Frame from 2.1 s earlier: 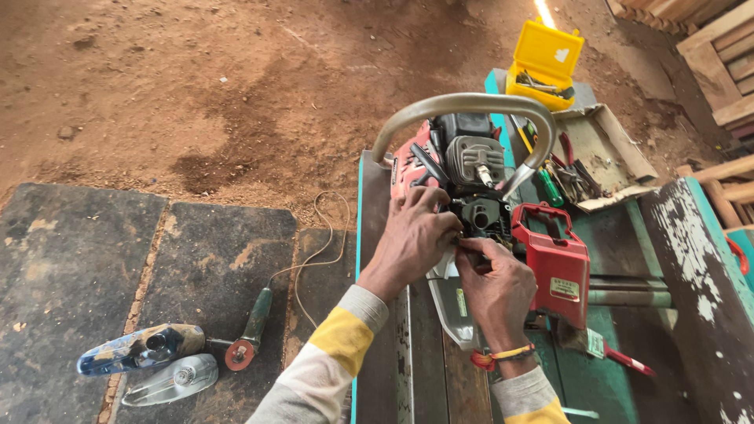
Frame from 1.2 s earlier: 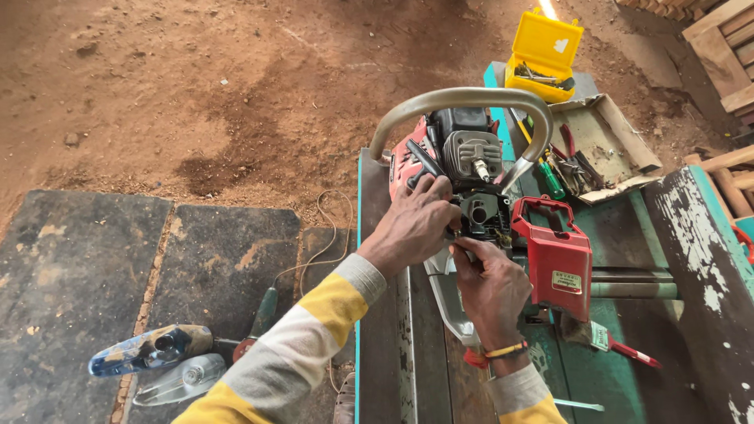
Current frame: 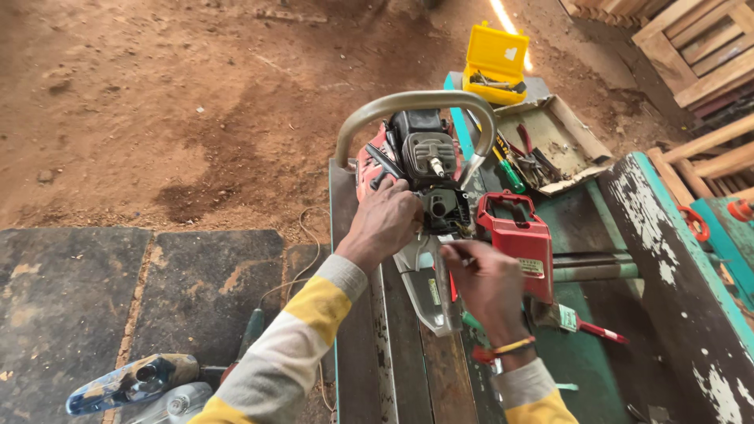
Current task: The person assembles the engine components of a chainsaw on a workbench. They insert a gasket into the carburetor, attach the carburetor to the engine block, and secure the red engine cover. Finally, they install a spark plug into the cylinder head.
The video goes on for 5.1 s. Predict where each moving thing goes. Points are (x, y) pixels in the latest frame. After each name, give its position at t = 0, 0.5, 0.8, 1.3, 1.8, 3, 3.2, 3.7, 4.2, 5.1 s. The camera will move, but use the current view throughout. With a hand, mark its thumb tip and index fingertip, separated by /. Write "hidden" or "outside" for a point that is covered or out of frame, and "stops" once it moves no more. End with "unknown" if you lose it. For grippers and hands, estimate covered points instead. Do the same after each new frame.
left hand: (414, 225)/(415, 220) (422, 223)/(421, 217) (419, 221)/(420, 219) (422, 224)/(419, 215) (418, 223)/(424, 218) (430, 207)/(430, 201) (426, 213)/(429, 201) (420, 214)/(423, 203) (415, 220)/(419, 214) (418, 218)/(421, 206)
right hand: (446, 248)/(453, 241) (420, 235)/(426, 243) (418, 236)/(425, 240) (418, 238)/(423, 248) (422, 231)/(414, 240) stops

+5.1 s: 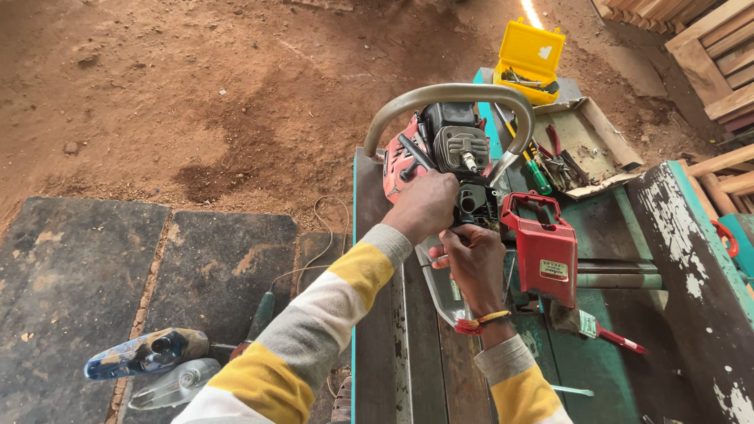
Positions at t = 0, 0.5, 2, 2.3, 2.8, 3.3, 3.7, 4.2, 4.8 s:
red plastic engine cover: (543, 247) (543, 247) (563, 233) (563, 225) (508, 235) (550, 208) (588, 202) (567, 187) (512, 191)
left hand: (442, 213)/(445, 200) (442, 215)/(444, 203) (507, 216)/(498, 206) (521, 215)/(494, 189) (422, 201)/(472, 195) (475, 165)/(512, 175) (513, 153)/(555, 173) (477, 153)/(524, 160) (421, 184)/(482, 167)
right hand: (445, 231)/(439, 237) (445, 235)/(439, 239) (615, 272)/(625, 258) (630, 262)/(644, 246) (608, 236)/(584, 230) (559, 189)/(559, 179) (546, 216)/(547, 202) (630, 208)/(597, 213) (572, 228)/(568, 227)

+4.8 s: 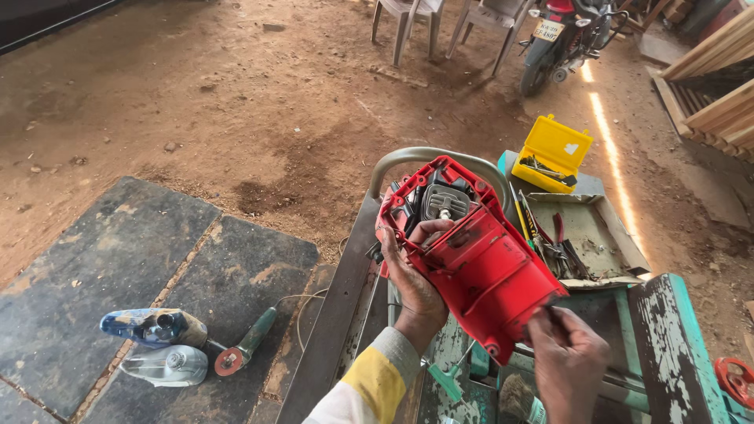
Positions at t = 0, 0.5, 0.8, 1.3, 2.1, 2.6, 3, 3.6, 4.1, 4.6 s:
red plastic engine cover: (469, 257) (466, 253) (463, 253) (459, 262) (464, 259) (510, 261) (542, 298) (499, 279) (472, 249) (490, 244)
left hand: (381, 229)/(442, 227) (388, 219)/(434, 222) (383, 220)/(432, 225) (376, 226)/(428, 234) (381, 229)/(434, 234) (484, 258)/(487, 243) (498, 304)/(542, 283) (456, 274)/(467, 264) (456, 269)/(452, 254) (463, 278)/(474, 261)
right hand: (536, 312)/(536, 310) (520, 314)/(518, 304) (547, 304)/(533, 295) (532, 306)/(533, 292) (529, 299)/(525, 291) (576, 294)/(583, 280) (646, 311)/(592, 294) (542, 324)/(550, 286) (422, 329)/(530, 284) (443, 312)/(541, 278)

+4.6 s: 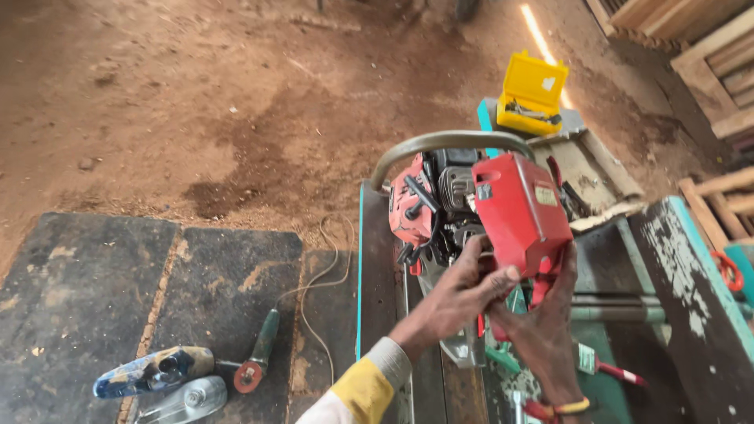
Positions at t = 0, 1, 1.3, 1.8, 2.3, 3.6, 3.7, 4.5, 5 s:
red plastic engine cover: (522, 221) (448, 203) (447, 201) (442, 204) (444, 205) (444, 200) (443, 197) (449, 199) (450, 197)
left hand: (512, 269)/(508, 243) (433, 258)/(438, 250) (406, 225)/(432, 246) (407, 221)/(434, 235) (420, 221)/(425, 250) (386, 182)/(390, 181) (381, 190)/(390, 200) (411, 234)/(412, 199) (439, 283)/(418, 185)
right hand: (485, 299)/(575, 244) (408, 281)/(499, 217) (405, 279)/(495, 215) (405, 280)/(493, 217) (416, 271)/(496, 209) (418, 242)/(485, 202) (418, 239)/(482, 200) (484, 241)/(494, 226) (464, 229)/(476, 221)

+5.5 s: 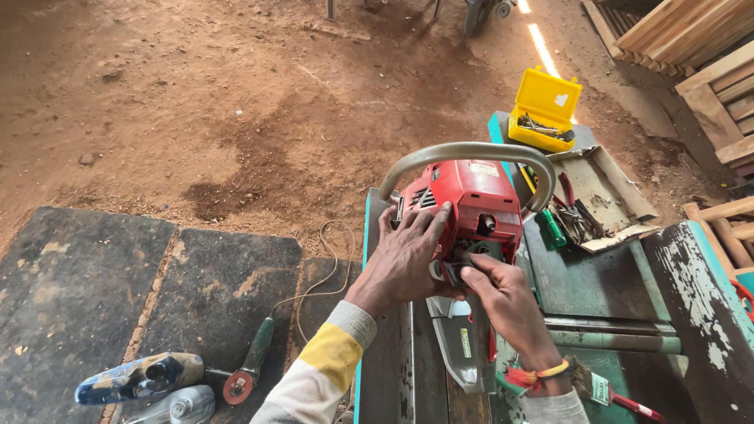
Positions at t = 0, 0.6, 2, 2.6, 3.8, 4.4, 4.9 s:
left hand: (462, 304)/(443, 202) (474, 306)/(456, 200) (475, 298)/(478, 199) (467, 292)/(471, 195) (457, 267)/(473, 198) stops
right hand: (462, 270)/(451, 261) (527, 254)/(542, 232) (517, 242)/(529, 236) (517, 236)/(523, 226) (518, 236)/(514, 239) (515, 238)/(513, 244) (514, 243)/(512, 239)

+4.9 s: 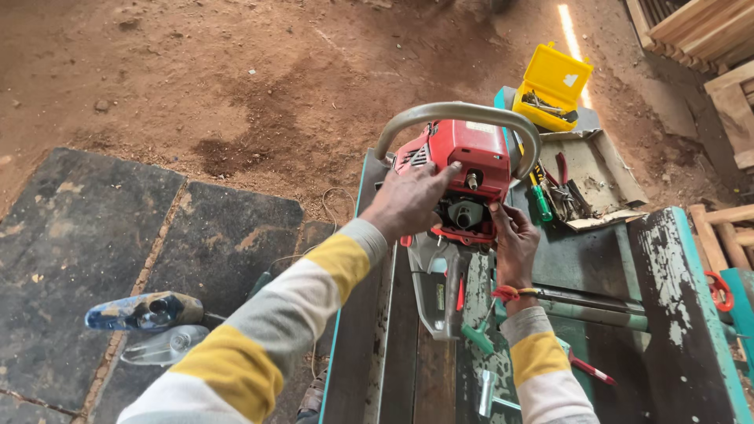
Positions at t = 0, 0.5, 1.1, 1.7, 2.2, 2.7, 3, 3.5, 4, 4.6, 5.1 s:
left hand: (436, 226)/(456, 163) (455, 191)/(490, 151) (445, 203)/(480, 142) (451, 188)/(477, 142) (431, 221)/(479, 139) (437, 228)/(482, 143) (445, 215)/(481, 146) (461, 188)/(475, 145) (437, 211)/(473, 170) (420, 229)/(445, 208) (430, 226)/(441, 214)
right hand: (496, 208)/(495, 205) (498, 243)/(491, 246) (437, 245)/(431, 245) (427, 248)/(424, 257) (435, 242)/(431, 253) (437, 241)/(432, 249) (440, 237)/(436, 240) (437, 230)/(432, 235) (442, 229)/(434, 234) (443, 235)/(435, 236) (438, 246)/(434, 258)

